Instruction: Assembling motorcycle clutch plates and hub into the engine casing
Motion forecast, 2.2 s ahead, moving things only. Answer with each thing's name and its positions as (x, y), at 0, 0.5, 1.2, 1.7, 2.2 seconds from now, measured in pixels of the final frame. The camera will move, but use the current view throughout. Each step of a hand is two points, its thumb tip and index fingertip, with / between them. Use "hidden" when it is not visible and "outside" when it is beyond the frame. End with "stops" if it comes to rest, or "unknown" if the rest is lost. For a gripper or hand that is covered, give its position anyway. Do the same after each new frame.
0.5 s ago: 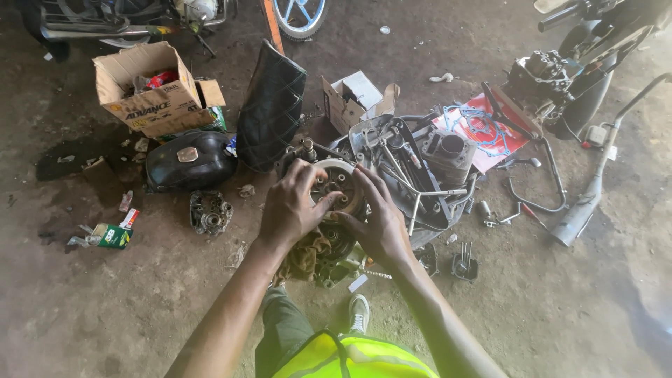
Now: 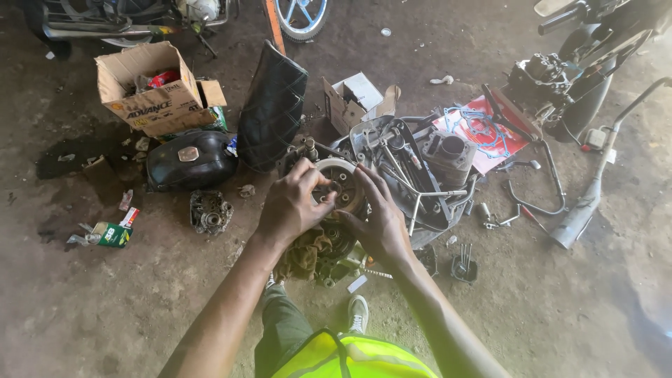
left hand: (331, 197)/(326, 188) (335, 194)/(332, 186) (338, 187)/(325, 176) (314, 190)/(306, 175) (312, 190)/(307, 177)
right hand: (336, 214)/(356, 168) (335, 214)/(357, 168) (340, 211)/(346, 176) (331, 196)/(335, 189) (326, 191)/(334, 182)

